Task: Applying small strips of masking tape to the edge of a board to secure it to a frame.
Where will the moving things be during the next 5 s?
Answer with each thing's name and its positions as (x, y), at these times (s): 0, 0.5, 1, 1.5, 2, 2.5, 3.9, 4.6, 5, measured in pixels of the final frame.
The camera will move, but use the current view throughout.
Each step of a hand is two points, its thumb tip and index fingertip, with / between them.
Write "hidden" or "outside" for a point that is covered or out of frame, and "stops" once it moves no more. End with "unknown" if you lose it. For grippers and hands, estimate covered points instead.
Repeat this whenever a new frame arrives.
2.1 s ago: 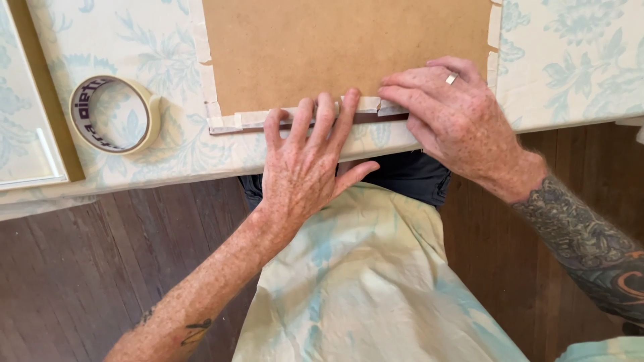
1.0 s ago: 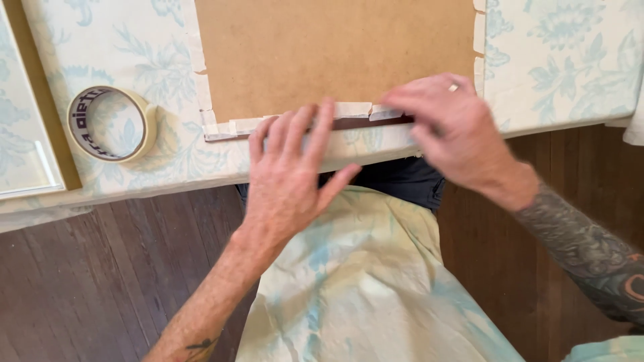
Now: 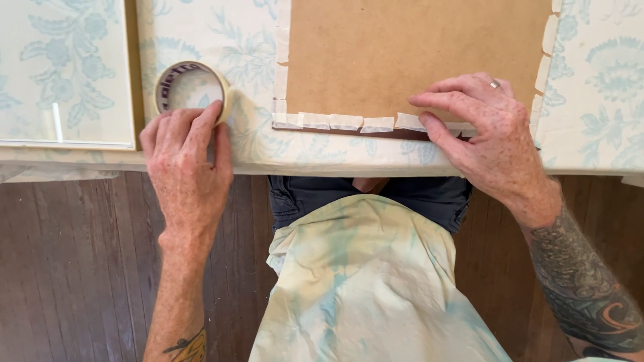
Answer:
masking tape roll: (193, 95) (286, 148) (354, 151) (355, 163) (362, 151) (507, 101) (478, 133) (425, 144) (224, 70)
torn strip of masking tape: hidden hidden hidden hidden hidden hidden (544, 132) (497, 127) (519, 133)
left hand: (221, 122)/(218, 103) (311, 180)/(305, 156) (359, 190)/(364, 166) (378, 178)/(389, 158) (393, 177)/(408, 149) (473, 157)/(533, 116) (513, 125)/(494, 127) (471, 129)/(458, 137) (262, 79)/(270, 49)
right hand: (423, 112)/(414, 102) (376, 168)/(372, 137) (389, 168)/(390, 158) (392, 173)/(416, 133) (419, 169)/(429, 146) (562, 135)/(561, 129) (519, 133)/(545, 105) (463, 131)/(480, 120) (439, 244)/(441, 227)

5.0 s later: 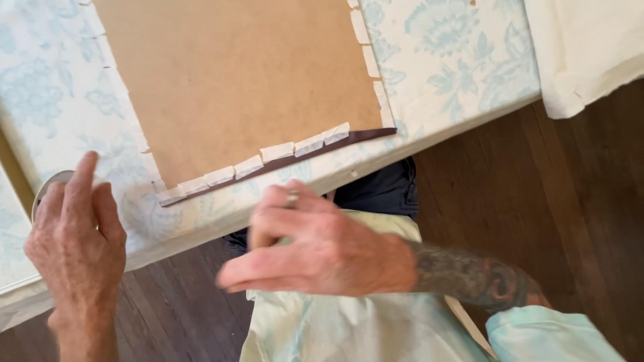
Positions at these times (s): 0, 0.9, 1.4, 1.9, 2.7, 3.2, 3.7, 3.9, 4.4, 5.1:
masking tape roll: (58, 196) (103, 194) stops
torn strip of masking tape: (300, 150) (378, 126) (376, 127) (373, 125) (371, 125) stops
left hand: (103, 184)/(94, 159) (373, 121)/(375, 104) (370, 122)/(363, 102) (359, 121)/(351, 124) (358, 121)/(353, 118) (359, 121)/(352, 113) (356, 122)/(349, 116) (353, 122)/(351, 105) stops
right hand: (233, 290)/(224, 276) (389, 123)/(382, 101) (387, 119)/(391, 116) (385, 119)/(387, 108) (382, 117)/(383, 104) (380, 116)/(380, 102) (378, 119)/(380, 105) (377, 119)/(378, 105) (377, 121)/(379, 104) (374, 124)/(380, 104)

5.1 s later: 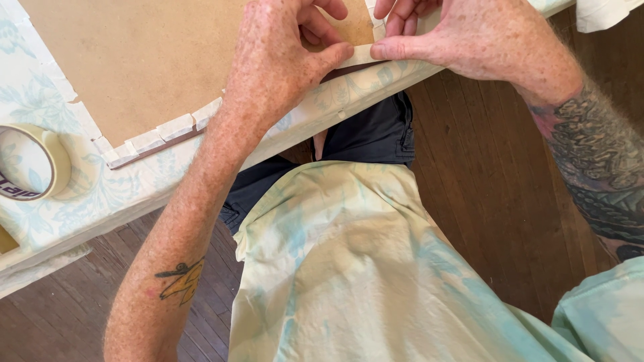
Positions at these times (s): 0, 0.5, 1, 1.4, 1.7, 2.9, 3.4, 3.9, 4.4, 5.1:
left hand: (344, 52)/(343, 27) (346, 52)/(342, 23) (347, 51)/(341, 23) (347, 52)/(341, 24) (347, 50)/(342, 25) (350, 58)/(343, 24) (352, 63)/(347, 28) (318, 65)/(352, 29) (337, 65)/(356, 36) (353, 56)/(351, 57)
right hand: (371, 53)/(378, 25) (364, 56)/(377, 21) (364, 57)/(376, 22) (363, 57)/(376, 24) (368, 44)/(378, 23) (365, 57)/(374, 23) (363, 58)/(375, 22) (381, 42)/(370, 18) (373, 56)/(370, 28) (378, 64)/(372, 42)

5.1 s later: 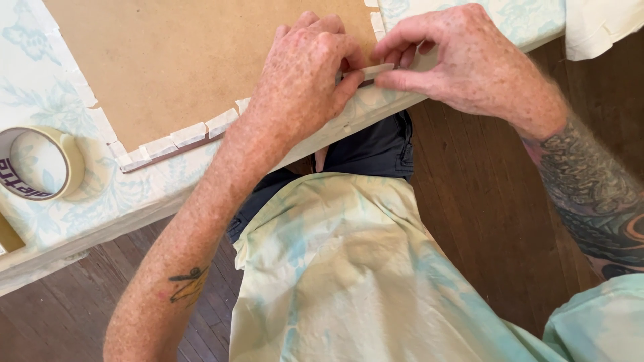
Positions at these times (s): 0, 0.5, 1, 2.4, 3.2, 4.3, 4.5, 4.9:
torn strip of masking tape: (372, 71) (371, 66) (370, 66) (366, 68) stops
left hand: (357, 73)/(356, 74) (351, 71)/(351, 75) (351, 71)/(351, 73) (324, 82)/(331, 79) (336, 99)/(328, 80) (359, 119)/(340, 87) (367, 129)/(336, 85) (376, 131)/(347, 81)
right hand: (381, 81)/(376, 61) (372, 75)/(381, 67) (368, 72)/(381, 74) (362, 81)/(371, 57) (343, 79)/(370, 71) (350, 79)/(377, 70) (351, 78)/(377, 70) (353, 74)/(375, 70)

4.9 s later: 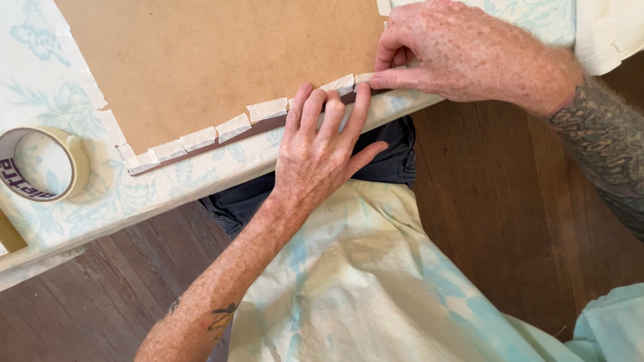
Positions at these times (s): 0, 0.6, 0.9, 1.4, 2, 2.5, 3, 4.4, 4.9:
left hand: (387, 138)/(362, 88) (380, 127)/(348, 88) (377, 123)/(347, 84) (369, 120)/(347, 84) (360, 117)/(349, 88) (360, 119)/(348, 84) (362, 118)/(347, 84) (361, 129)/(353, 83) (380, 153)/(371, 80)

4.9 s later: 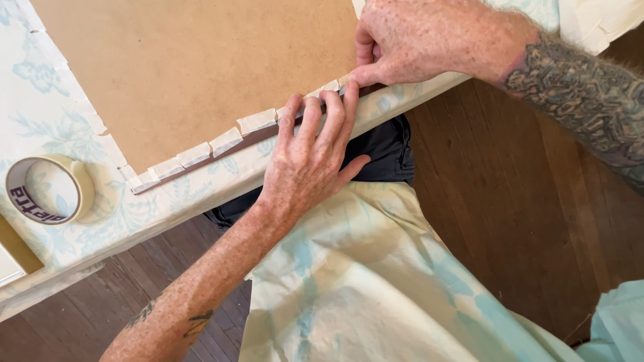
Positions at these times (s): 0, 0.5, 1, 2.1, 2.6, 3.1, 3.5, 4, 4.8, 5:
torn strip of masking tape: (351, 79) (353, 81) (359, 84) (357, 82) (361, 81) (362, 77) (366, 73) (367, 76) (371, 70) (371, 70)
left hand: (369, 155)/(349, 84) (373, 146)/(339, 84) (372, 143)/(338, 84) (365, 141)/(337, 82) (364, 140)/(339, 82) (374, 147)/(343, 79) (382, 148)/(347, 73) (384, 149)/(350, 73) (389, 147)/(351, 71) (390, 147)/(351, 72)
right hand: (354, 83)/(377, 81) (343, 87)/(386, 83) (345, 88)/(387, 78) (359, 83)/(390, 74) (361, 84)/(389, 69) (361, 81)/(397, 68) (361, 80)/(394, 65) (366, 77)/(390, 63) (394, 84)/(390, 68) (388, 81)/(383, 68)

